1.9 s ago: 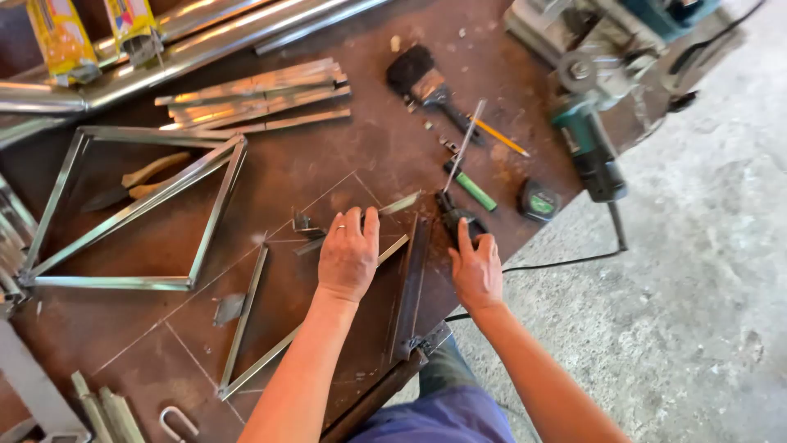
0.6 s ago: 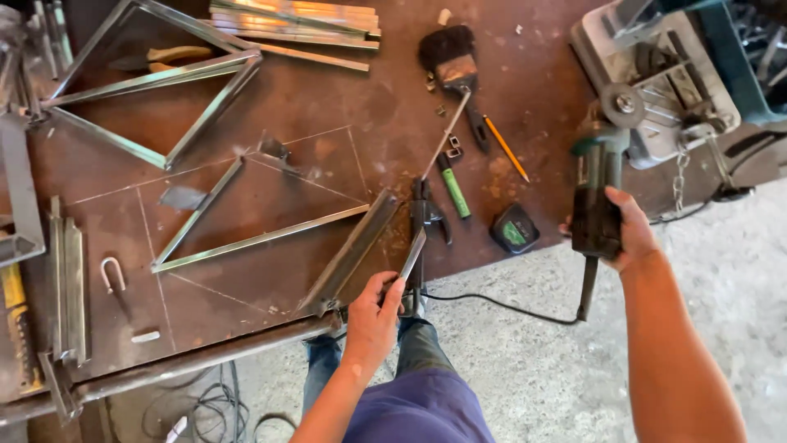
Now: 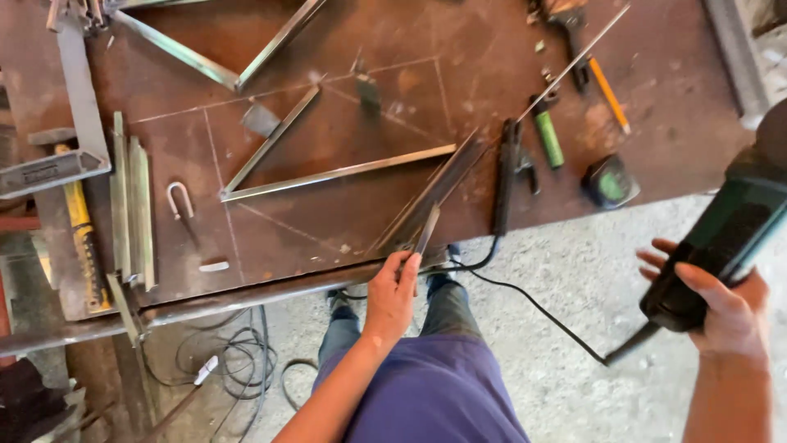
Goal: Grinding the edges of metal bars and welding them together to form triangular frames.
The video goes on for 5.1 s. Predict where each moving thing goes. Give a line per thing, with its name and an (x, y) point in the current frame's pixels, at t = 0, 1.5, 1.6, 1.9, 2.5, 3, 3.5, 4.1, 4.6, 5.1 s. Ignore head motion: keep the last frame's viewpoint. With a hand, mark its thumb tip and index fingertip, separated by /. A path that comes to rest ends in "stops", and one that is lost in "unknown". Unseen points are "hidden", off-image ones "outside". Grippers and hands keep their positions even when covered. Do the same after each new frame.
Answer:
green angle grinder: (732, 228) (480, 321) (480, 319) (481, 315) (481, 316) (482, 315) (481, 318) (485, 339) (483, 328) (477, 326)
short metal bar: (419, 246) (428, 279) (428, 278) (428, 279) (430, 279) (430, 278) (427, 280) (418, 286) (414, 287) (416, 280)
left hand: (415, 264)/(419, 262) (423, 283)/(423, 300) (423, 284)/(423, 300) (423, 284)/(424, 299) (424, 284)/(424, 302) (424, 285)/(423, 304) (424, 284)/(420, 306) (415, 286)/(414, 315) (410, 280)/(412, 312) (415, 278)/(415, 312)
right hand: (687, 273)/(687, 242) (477, 377)/(524, 337) (477, 377)/(524, 336) (477, 373)/(523, 334) (479, 373)/(523, 333) (480, 373)/(522, 334) (478, 377)/(521, 339) (475, 398)/(524, 360) (466, 379)/(519, 346) (477, 383)/(520, 340)

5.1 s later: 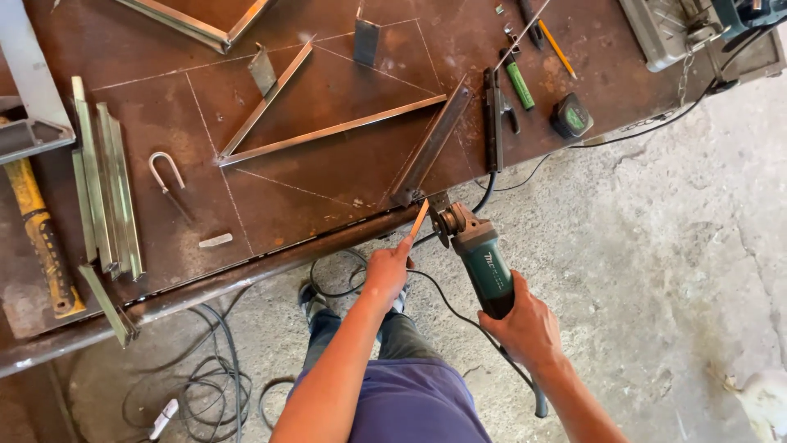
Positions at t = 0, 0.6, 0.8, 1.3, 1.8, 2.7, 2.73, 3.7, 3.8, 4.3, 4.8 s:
green angle grinder: (483, 260) (482, 258) (483, 256) (484, 257) (484, 254) (486, 261) (486, 261) (495, 284) (494, 283) (495, 280) (493, 276)
short metal bar: (408, 241) (409, 242) (410, 242) (410, 244) (413, 244) (414, 246) (414, 246) (399, 281) (399, 279) (348, 250) (327, 237)
left hand: (408, 238)/(412, 272) (408, 241)/(410, 273) (409, 241)/(410, 272) (409, 242)/(413, 274) (411, 247)/(411, 275) (412, 248)/(409, 276) (412, 248)/(409, 276) (402, 248)/(407, 277) (405, 245)/(410, 272) (376, 250)/(366, 235) (356, 232)/(344, 228)
right hand: (484, 317)/(511, 272) (485, 316)/(510, 270) (484, 315)/(509, 269) (486, 317)/(510, 269) (485, 314)/(508, 269) (485, 320)/(510, 275) (484, 319)/(509, 274) (491, 344)/(520, 299) (491, 343)/(521, 299) (495, 337)/(519, 291) (502, 337)/(519, 286)

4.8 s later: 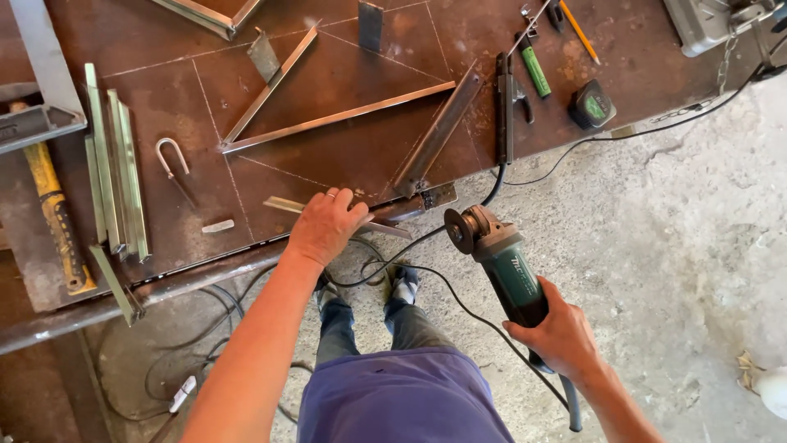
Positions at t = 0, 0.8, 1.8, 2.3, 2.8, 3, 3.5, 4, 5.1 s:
green angle grinder: (507, 267) (486, 274) (486, 270) (487, 271) (480, 268) (484, 270) (483, 270) (480, 267) (515, 255)
short metal bar: (337, 218) (341, 216) (339, 220) (340, 220) (341, 216) (342, 213) (341, 211) (339, 212) (396, 248)
left hand: (366, 214)/(355, 209) (386, 231)/(372, 207) (386, 230)/(367, 212) (385, 231)/(365, 213) (385, 229)/(365, 211) (384, 226)/(365, 208) (383, 224)/(363, 205) (383, 227)/(363, 208) (400, 262)/(392, 257)
right hand: (510, 330)/(534, 279) (502, 333)/(516, 277) (508, 327)/(513, 271) (510, 330)/(516, 274) (502, 327)/(510, 271) (503, 332)/(513, 275) (502, 332)/(514, 275) (501, 327)/(511, 271) (511, 319)/(543, 272)

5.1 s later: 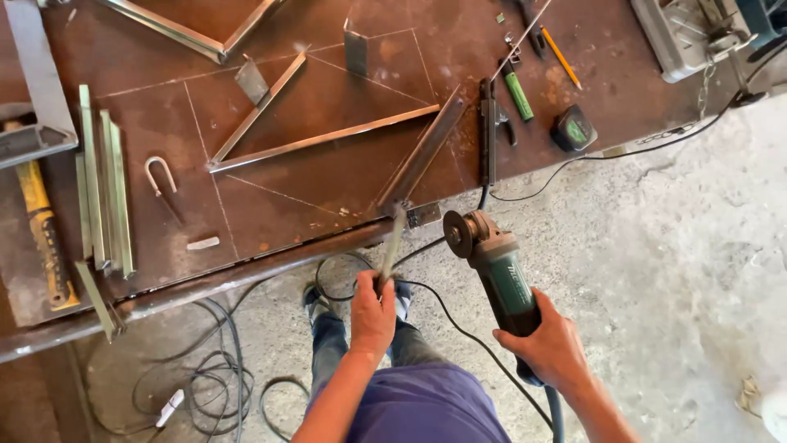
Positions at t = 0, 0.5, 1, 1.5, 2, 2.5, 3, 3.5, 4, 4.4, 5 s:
green angle grinder: (502, 274) (494, 280) (484, 270) (484, 268) (485, 268) (492, 269) (484, 268) (488, 275) (648, 209) (645, 150) (628, 115)
short metal bar: (385, 271) (398, 264) (403, 261) (402, 259) (403, 259) (397, 258) (401, 255) (404, 254) (409, 199) (350, 168) (335, 127)
left hand: (389, 284)/(381, 279) (394, 273)/(399, 277) (399, 267)/(400, 269) (399, 267)/(401, 269) (400, 267)/(402, 269) (391, 257)/(401, 274) (395, 260)/(402, 277) (396, 259)/(397, 279) (408, 215)/(411, 216) (350, 157)/(346, 167) (328, 113)/(337, 129)
right hand: (500, 338)/(529, 291) (492, 342)/(520, 293) (487, 332)/(514, 284) (487, 330)/(514, 278) (491, 329)/(518, 278) (501, 327)/(527, 274) (493, 325)/(519, 274) (496, 335)/(519, 281) (644, 248)/(627, 243) (659, 175)/(631, 178) (629, 139)/(635, 135)

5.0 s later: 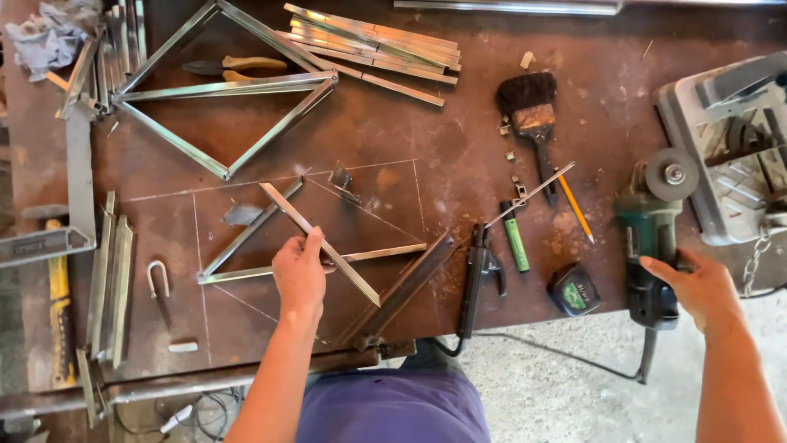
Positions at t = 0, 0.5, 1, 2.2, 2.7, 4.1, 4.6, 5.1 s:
short metal bar: (321, 244) (261, 242) (235, 269) (224, 282) (294, 263) (381, 209) (393, 213) (396, 213)
black-bristled paintbrush: (534, 123) (534, 123) (534, 123) (482, 168) (542, 109) (544, 134) stops
left hand: (314, 232)/(324, 245) (257, 237)/(266, 244) (227, 264)/(239, 270) (220, 280)/(236, 286) (289, 257)/(300, 263) (397, 242)/(372, 203) (398, 267)/(392, 210) (405, 262)/(395, 207)
right hand: (652, 265)/(662, 257) (664, 228)/(685, 222) (582, 149)/(602, 144) (506, 172)/(507, 174) (527, 150)/(541, 132) (404, 233)/(405, 221) (407, 222)/(402, 219) (408, 220)/(403, 215)

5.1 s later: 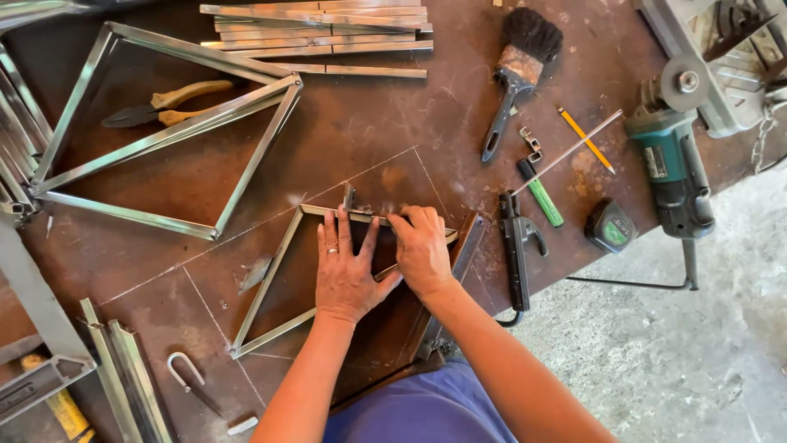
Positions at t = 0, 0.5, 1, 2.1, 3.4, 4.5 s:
short metal bar: (379, 220) (374, 219) (366, 219) (364, 223) (370, 226) (365, 233)
left hand: (404, 267)/(377, 216) (395, 269)/(372, 215) (386, 279)/(356, 221) (386, 277)/(354, 221) (388, 268)/(359, 222) (383, 281)/(351, 228)
right hand: (394, 225)/(387, 220) (393, 224)/(387, 219) (391, 232)/(386, 220) (379, 232)/(378, 221) (376, 232)/(380, 225) (372, 241)/(376, 231)

